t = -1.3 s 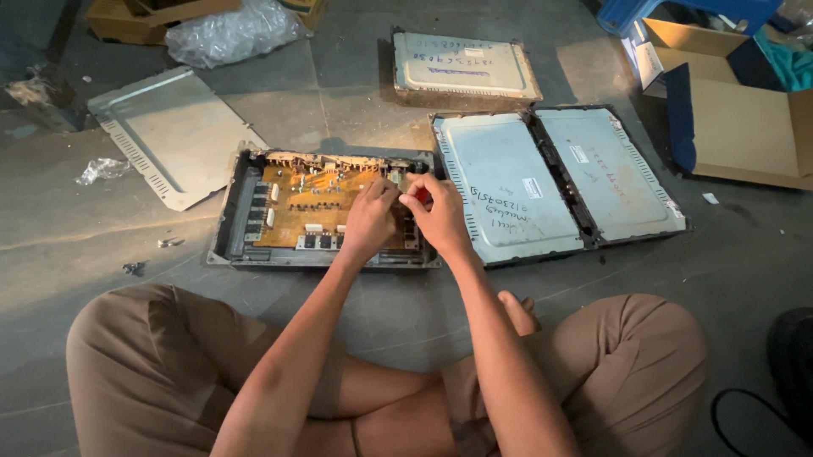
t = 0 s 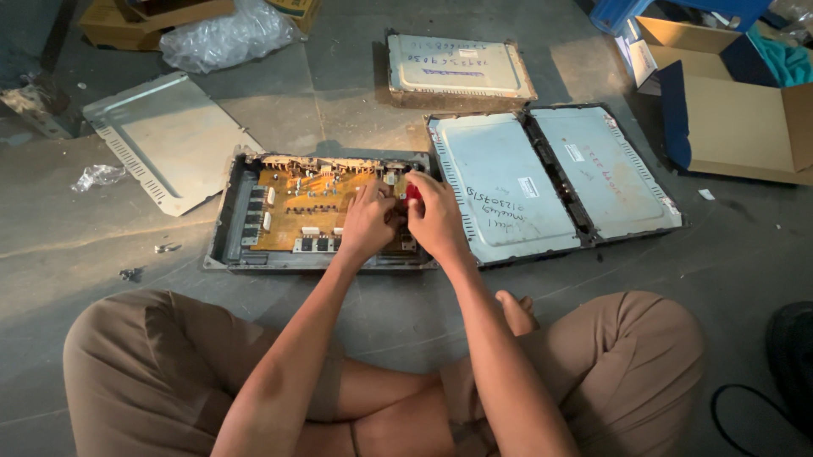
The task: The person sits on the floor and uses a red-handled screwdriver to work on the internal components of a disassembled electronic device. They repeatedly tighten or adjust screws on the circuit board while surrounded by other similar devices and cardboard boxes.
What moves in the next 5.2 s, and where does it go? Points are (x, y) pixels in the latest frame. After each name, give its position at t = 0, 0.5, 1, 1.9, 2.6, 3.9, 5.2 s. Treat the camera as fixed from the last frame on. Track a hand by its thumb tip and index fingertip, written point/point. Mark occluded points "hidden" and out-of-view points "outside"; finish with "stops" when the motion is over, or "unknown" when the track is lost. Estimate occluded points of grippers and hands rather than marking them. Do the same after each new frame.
left hand: (396, 220)/(394, 211) (395, 220)/(397, 207) (392, 220)/(398, 207) (401, 217)/(399, 197) stops

